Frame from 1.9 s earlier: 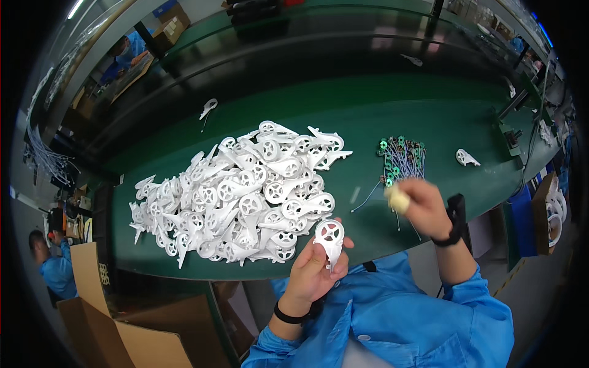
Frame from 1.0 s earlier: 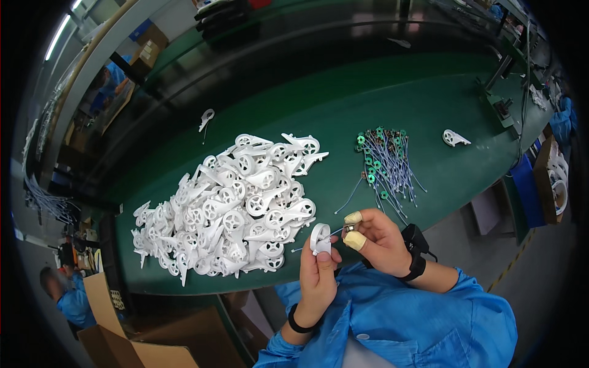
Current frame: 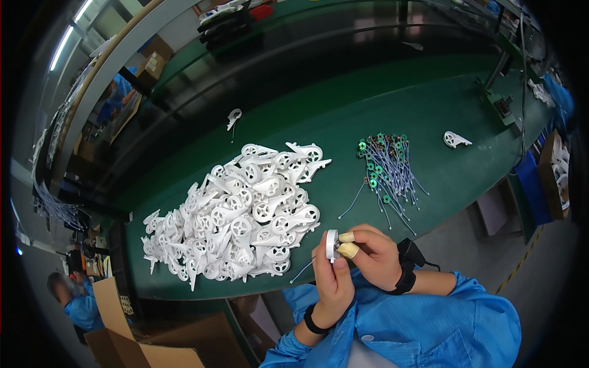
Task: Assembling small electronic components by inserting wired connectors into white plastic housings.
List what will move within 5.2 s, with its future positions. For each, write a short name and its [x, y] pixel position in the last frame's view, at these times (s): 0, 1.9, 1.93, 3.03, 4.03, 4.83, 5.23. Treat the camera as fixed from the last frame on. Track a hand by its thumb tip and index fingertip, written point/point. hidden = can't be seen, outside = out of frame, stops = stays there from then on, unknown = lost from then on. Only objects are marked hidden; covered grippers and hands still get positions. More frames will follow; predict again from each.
white plastic housing: [331, 245] [323, 248] [323, 248] [320, 240] [339, 82] stops
white plastic housing: [456, 140] [456, 140] [456, 140] [456, 140] [456, 140] [348, 253] [324, 255]
small green circuit board with wire: [314, 260] [304, 266] [304, 266] [294, 265] [346, 76] stops
left hand: [340, 258]/[328, 236] [318, 261]/[326, 245] [320, 261]/[326, 244] [318, 247]/[331, 239] [322, 252]/[328, 258] [353, 260]/[351, 239] [304, 248]/[330, 236]
right hand: [347, 252]/[344, 236] [342, 255]/[336, 249] [341, 254]/[337, 249] [337, 241]/[331, 236] [389, 122]/[389, 113] [356, 275]/[341, 266] [392, 208]/[387, 196]

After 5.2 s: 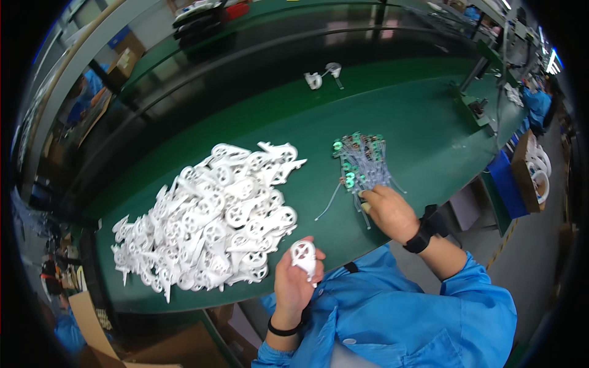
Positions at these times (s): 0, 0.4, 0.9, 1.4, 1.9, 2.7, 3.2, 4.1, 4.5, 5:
white plastic housing: [305, 259] [305, 262] [316, 252] [323, 248] [321, 251] [314, 252] [322, 252] [321, 246] [319, 246] [317, 241]
small green circuit board with wire: [364, 201] [378, 199] [362, 216] [339, 239] [342, 248] [333, 249] [328, 244] [292, 262] stops
left hand: [283, 251]/[309, 238] [281, 253]/[312, 238] [295, 255]/[308, 229] [301, 254]/[314, 227] [301, 259]/[309, 229] [314, 266]/[288, 236] [330, 265]/[309, 236] [328, 262]/[313, 233] [317, 257]/[311, 233] [310, 252]/[311, 232]
right hand: [370, 207]/[366, 196] [379, 204]/[374, 197] [374, 250]/[370, 238] [372, 241]/[368, 234] [356, 250]/[350, 242] [353, 247]/[339, 240] [336, 251]/[329, 228] [335, 250]/[332, 238] [332, 251]/[328, 243] [332, 249]/[327, 241]

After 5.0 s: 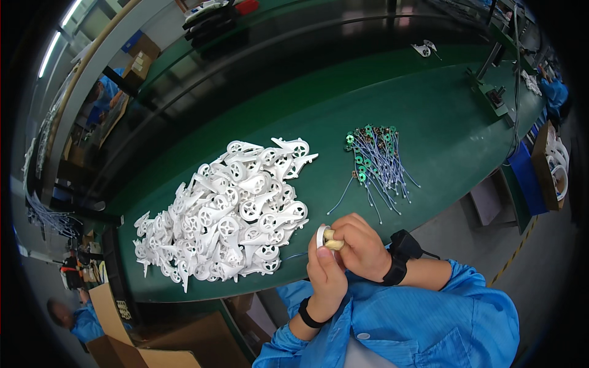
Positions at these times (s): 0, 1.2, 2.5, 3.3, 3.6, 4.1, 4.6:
white plastic housing: [323, 237] [327, 249] [332, 246] [346, 209] [341, 210] [334, 87] [316, 85]
small green circuit board with wire: [302, 255] [329, 243] [333, 240] [325, 233] [318, 230] [336, 66] [318, 77]
left hand: [318, 247]/[321, 227] [300, 245]/[341, 245] [299, 245]/[335, 250] [324, 240]/[319, 225] [317, 239]/[315, 221] [218, 282]/[260, 237] [235, 293]/[266, 249]
right hand: [340, 245]/[334, 237] [332, 247]/[328, 221] [336, 235]/[321, 224] [327, 236]/[333, 233] [327, 234]/[326, 216] [354, 108]/[352, 97] [354, 163]/[346, 154]

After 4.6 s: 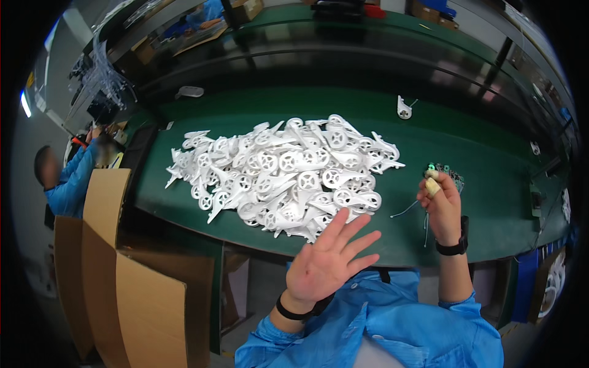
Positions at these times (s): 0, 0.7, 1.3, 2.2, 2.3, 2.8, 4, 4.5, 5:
left hand: [304, 241]/[349, 212] [483, 352]/[481, 357] [444, 326]/[451, 322] [232, 243]/[253, 227] [233, 249]/[255, 233] [203, 256]/[210, 250] [215, 235]/[218, 231] [273, 248]/[277, 258] [344, 204]/[349, 197]
right hand: [433, 183]/[429, 173] [395, 177]/[396, 170] [426, 204]/[429, 191] [398, 260]/[399, 243] [399, 260]/[400, 243] [404, 261]/[406, 242] [434, 259]/[441, 241] [451, 223]/[451, 226] [441, 189]/[441, 182]

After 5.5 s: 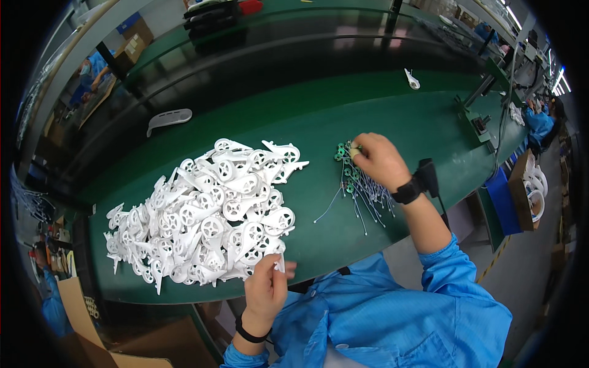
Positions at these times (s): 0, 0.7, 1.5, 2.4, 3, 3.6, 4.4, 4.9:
white plastic housing: [275, 253] [319, 235] [326, 243] [344, 246] [346, 245] [358, 248] [347, 241] [348, 221]
small green circuit board with wire: [357, 159] [368, 232] [337, 245] [321, 257] [323, 260] [336, 269] [344, 237] [337, 215]
left hand: [280, 272]/[279, 256] [315, 252]/[287, 229] [323, 262]/[314, 240] [330, 261]/[316, 237] [330, 262]/[317, 237] [327, 261]/[317, 240] [305, 246]/[321, 240] [311, 225]/[326, 228]
right hand: [361, 153]/[359, 146] [370, 249]/[365, 236] [337, 259]/[329, 253] [335, 252]/[335, 239] [334, 253]/[332, 243] [339, 252]/[334, 247] [330, 242]/[326, 236] [325, 221]/[320, 198]

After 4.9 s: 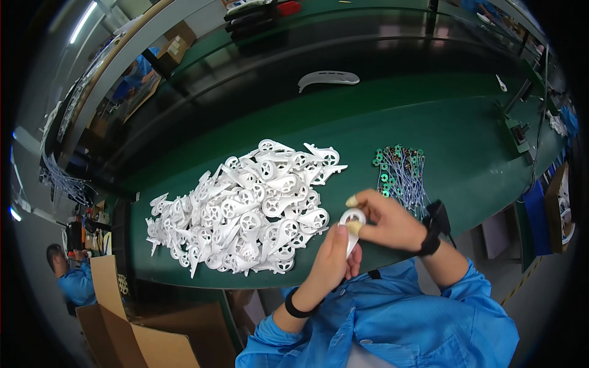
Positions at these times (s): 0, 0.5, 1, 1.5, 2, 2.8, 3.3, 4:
white plastic housing: [352, 227] [383, 102] [374, 118] stops
white plastic housing: hidden [260, 201] [310, 226] [339, 251] [335, 247] [336, 244] [347, 244] [350, 242]
small green circuit board with wire: [352, 221] [398, 113] [375, 128] stops
small green circuit board with wire: hidden hidden [388, 208] [402, 207] [367, 257] [353, 248] [352, 245] [335, 241]
left hand: [340, 227]/[356, 232] [279, 216]/[268, 201] [306, 227]/[297, 214] [338, 251]/[335, 236] [344, 248]/[340, 235] [346, 251]/[339, 232] [357, 258]/[347, 235] [361, 264]/[347, 229]
right hand: [354, 225]/[351, 203] [394, 163]/[396, 159] [385, 201]/[390, 194] [409, 203]/[404, 197] [392, 264]/[389, 251] [366, 252]/[360, 243] [362, 252]/[361, 241] [356, 254]/[358, 239]

